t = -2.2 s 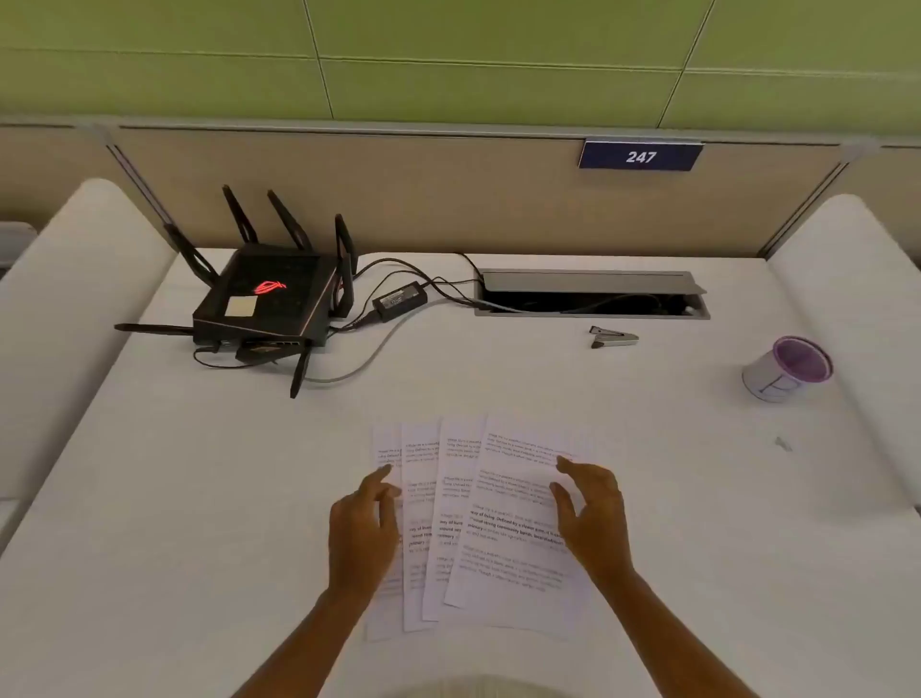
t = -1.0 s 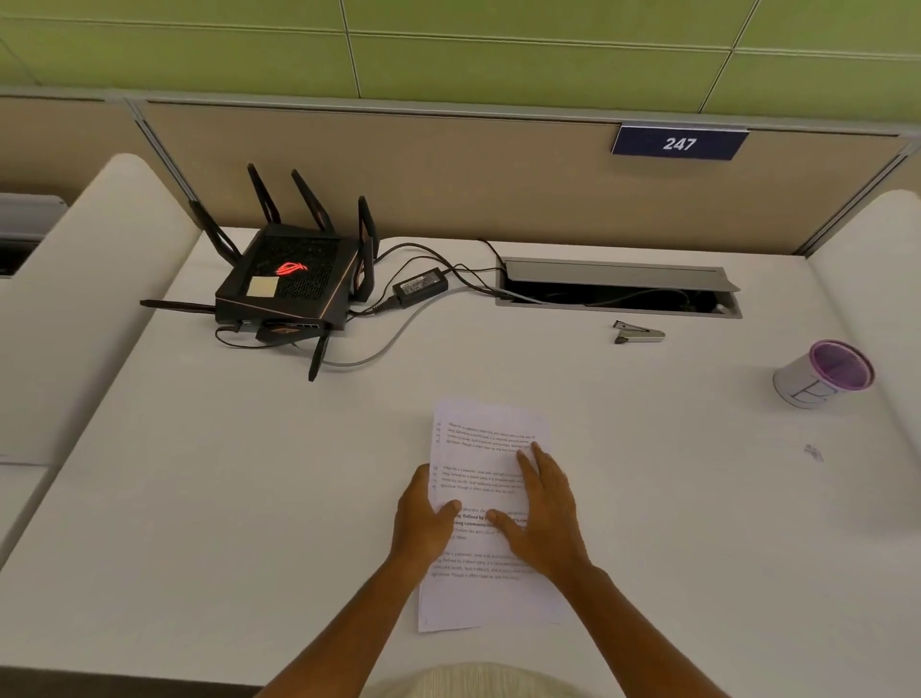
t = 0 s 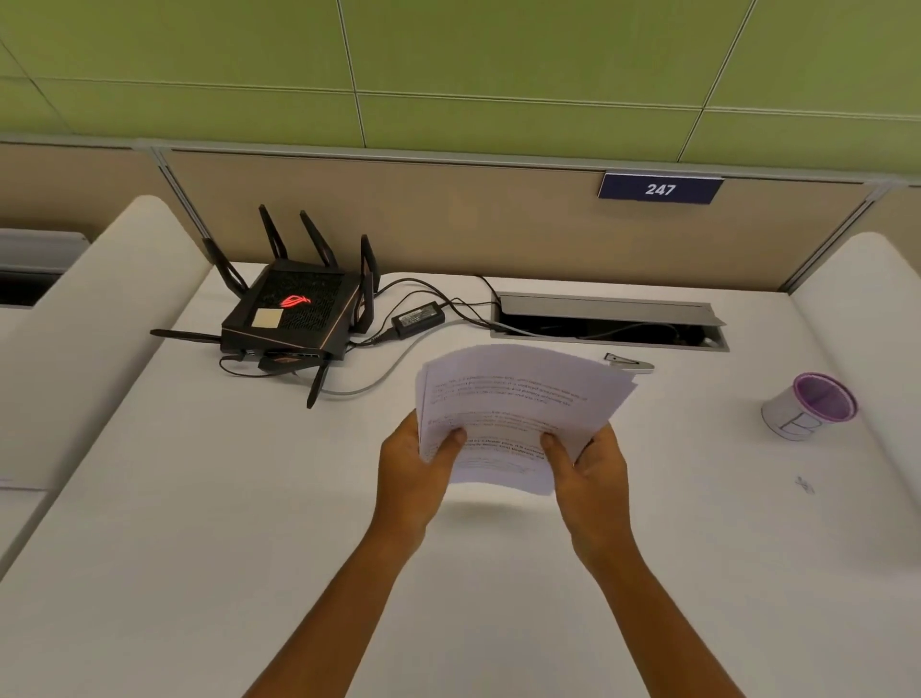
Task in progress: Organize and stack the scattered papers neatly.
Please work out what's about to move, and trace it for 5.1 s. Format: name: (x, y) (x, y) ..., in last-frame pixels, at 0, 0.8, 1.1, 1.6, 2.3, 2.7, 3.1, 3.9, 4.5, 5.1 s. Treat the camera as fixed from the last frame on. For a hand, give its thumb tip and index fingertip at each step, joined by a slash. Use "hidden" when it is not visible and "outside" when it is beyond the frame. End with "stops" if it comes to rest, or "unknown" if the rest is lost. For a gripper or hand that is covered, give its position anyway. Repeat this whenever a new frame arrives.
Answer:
stack of printed papers: (507, 417) (502, 447) (499, 486) (493, 491) (496, 467) (485, 489) (492, 505) (497, 455) (498, 473) (505, 497)
left hand: (458, 426)/(444, 402) (460, 443)/(455, 428) (474, 451)/(479, 446) (406, 487)/(406, 468) (423, 474)/(421, 461) (412, 471)/(421, 465) (445, 451)/(457, 439) (457, 451)/(449, 432) (458, 472)/(454, 459) (466, 477)/(477, 462)
right hand: (549, 437)/(567, 405) (542, 450)/(587, 405) (526, 435)/(547, 367) (572, 463)/(561, 457) (560, 490)/(568, 472) (564, 489)/(583, 442) (530, 457)/(522, 455) (541, 474)/(541, 470) (534, 485)/(543, 464) (556, 464)/(540, 455)

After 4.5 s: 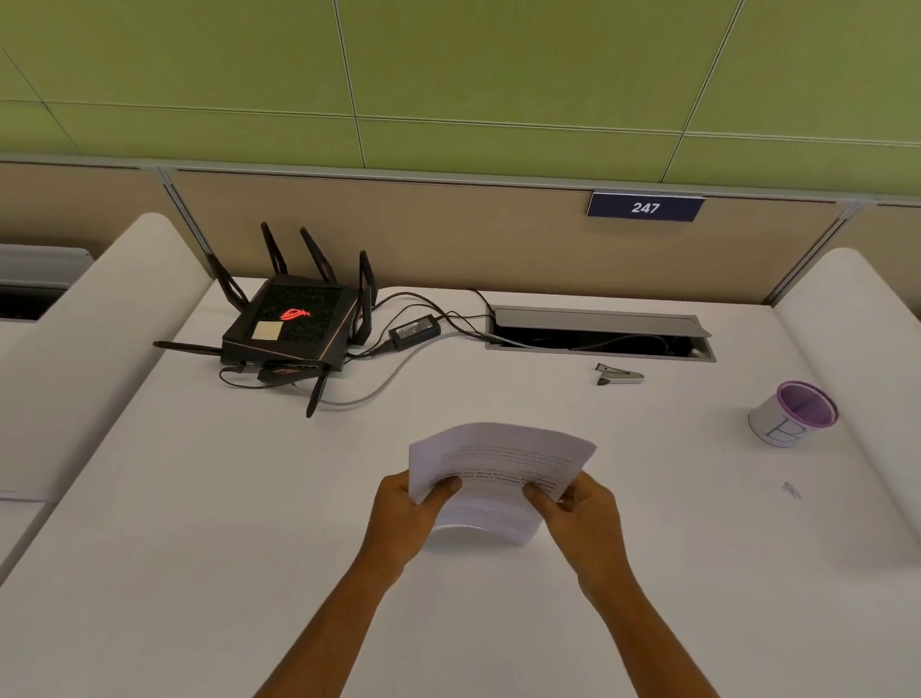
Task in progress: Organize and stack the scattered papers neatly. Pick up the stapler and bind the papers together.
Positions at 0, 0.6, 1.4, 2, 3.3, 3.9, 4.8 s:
stack of printed papers: (494, 476) (500, 498) (502, 472) (502, 497) (510, 484) (513, 478) (490, 487)
left hand: (455, 476)/(450, 463) (462, 480)/(473, 466) (420, 477)/(417, 466) (418, 489)/(415, 475) (431, 437)/(441, 423) (443, 420)/(453, 417) (455, 419)/(466, 421)
right hand: (528, 488)/(536, 467) (548, 467)/(533, 457) (575, 494)/(575, 480) (568, 511)/(578, 494) (566, 473)/(560, 465) (566, 460)/(558, 457) (603, 385)/(605, 364)

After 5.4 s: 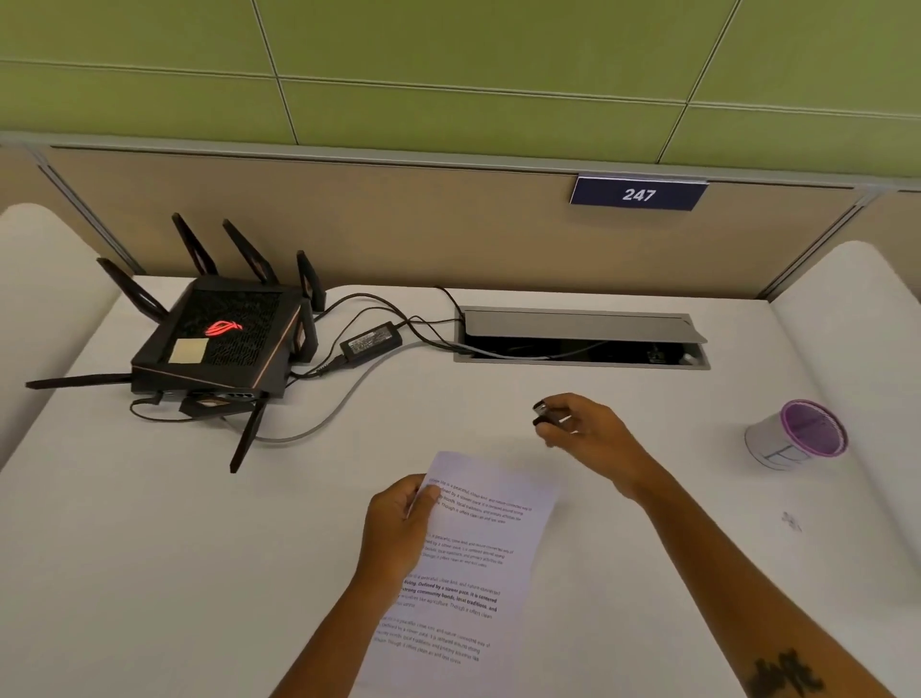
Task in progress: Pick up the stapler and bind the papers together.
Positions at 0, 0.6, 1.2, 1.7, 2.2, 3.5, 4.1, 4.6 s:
stack of printed papers: (460, 576) (457, 642) (452, 662) (448, 663) (448, 659) (440, 677) (424, 661) (442, 642)
small metal stapler: (554, 417) (492, 517) (473, 557) (470, 556) (470, 554) (472, 559) (496, 503) (494, 615)
left hand: (431, 483)/(444, 490) (447, 529)/(455, 537) (449, 547)/(456, 547) (448, 545)/(453, 549) (450, 542)/(453, 546) (492, 553)/(483, 538) (450, 545)/(443, 510) (423, 518)/(428, 503)
right hand: (536, 429)/(536, 411) (474, 527)/(463, 484) (474, 554)/(459, 524) (468, 549)/(463, 527) (470, 544)/(464, 523) (482, 537)/(469, 532) (493, 515)/(478, 469) (458, 568)/(465, 528)

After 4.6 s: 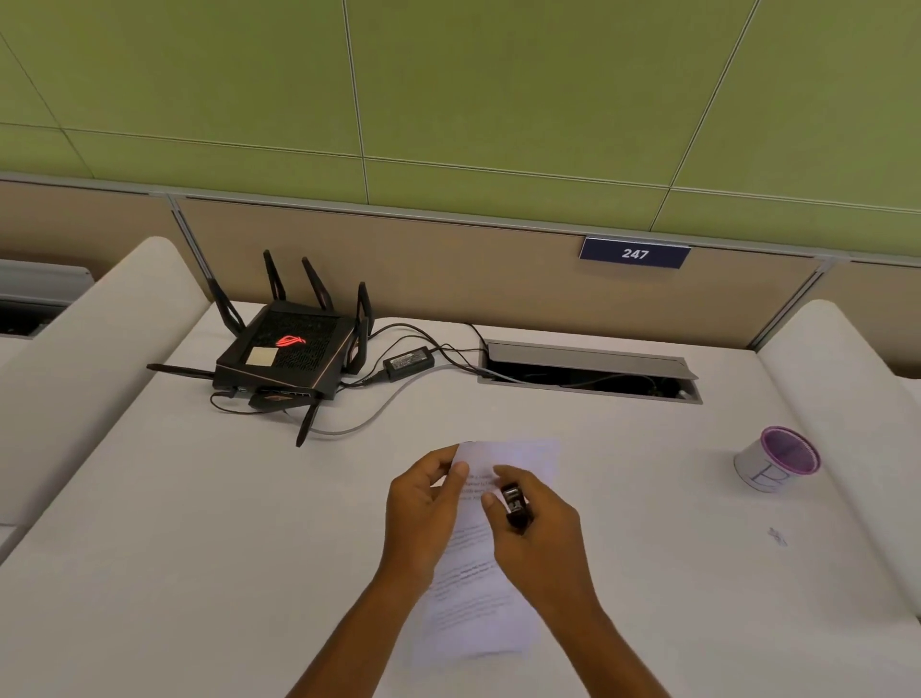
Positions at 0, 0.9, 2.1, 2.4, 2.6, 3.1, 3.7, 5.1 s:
stack of printed papers: (472, 554) (480, 496) (471, 561) (466, 552) (460, 543) (450, 514) (458, 460) (460, 447)
small metal stapler: (517, 507) (562, 493) (574, 581) (560, 567) (547, 552) (528, 515) (530, 462) (589, 425)
left hand: (461, 463)/(465, 452) (519, 563)/(477, 478) (425, 540)/(426, 507) (423, 537)/(406, 502) (417, 540)/(401, 503) (413, 511)/(402, 481) (424, 458)/(416, 433) (421, 481)/(410, 450)
right hand: (487, 498)/(493, 470) (517, 480)/(523, 498) (532, 571)/(535, 568) (524, 559)/(525, 557) (518, 546)/(517, 549) (503, 516)/(508, 511) (506, 464)/(513, 459) (577, 432)/(588, 417)

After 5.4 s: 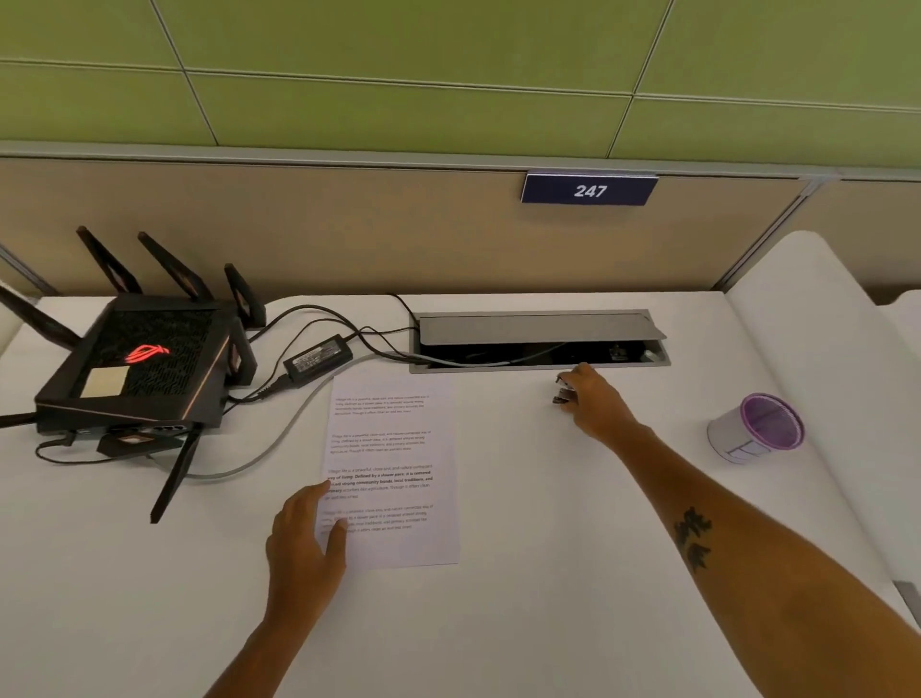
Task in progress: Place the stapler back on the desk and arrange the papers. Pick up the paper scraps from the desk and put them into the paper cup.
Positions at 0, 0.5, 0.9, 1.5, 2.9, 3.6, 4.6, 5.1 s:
left hand: (343, 527)/(327, 489) (379, 518)/(344, 466) (395, 514)/(360, 457) (384, 519)/(360, 461) (623, 580)/(590, 516) (679, 558)/(646, 501) stops
right hand: (567, 408)/(563, 384) (563, 402)/(553, 375) (566, 404)/(553, 375) (541, 474)/(555, 431) (730, 548)/(740, 501) (775, 548)/(794, 506) (771, 537)/(753, 524) (786, 545)/(761, 535)

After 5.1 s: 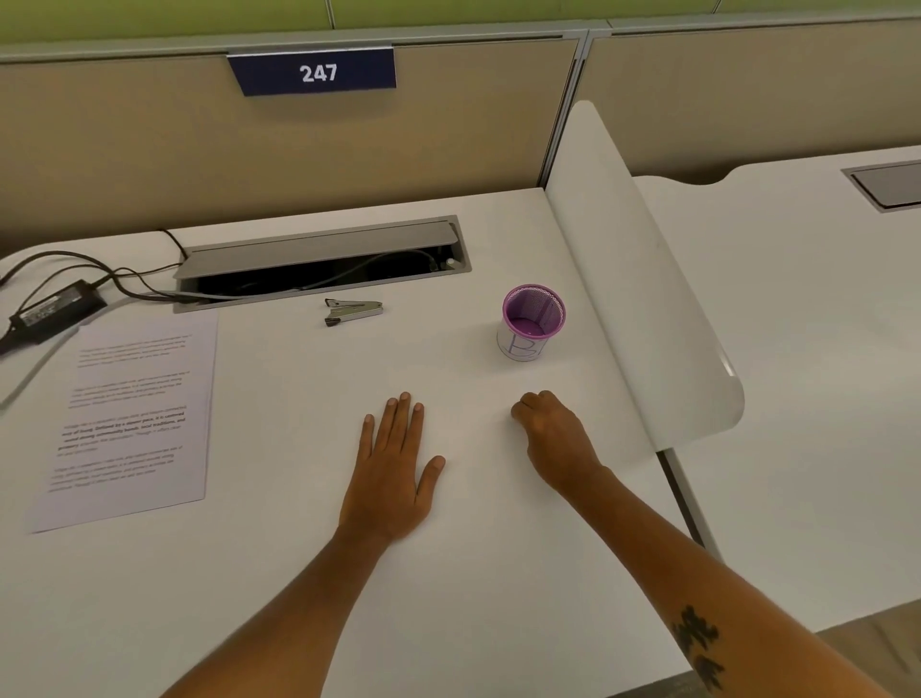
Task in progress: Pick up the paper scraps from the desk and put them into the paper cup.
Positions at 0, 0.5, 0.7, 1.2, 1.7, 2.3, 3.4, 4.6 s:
small paper scraps: (518, 414) (545, 371) (549, 322) (530, 327) stops
right hand: (550, 432)/(528, 426) (544, 375)/(545, 362) (549, 328)/(552, 313) (557, 305)/(548, 301) (560, 337)/(561, 331) (502, 433)/(542, 400) (526, 419)/(530, 412) (551, 421)/(537, 418)

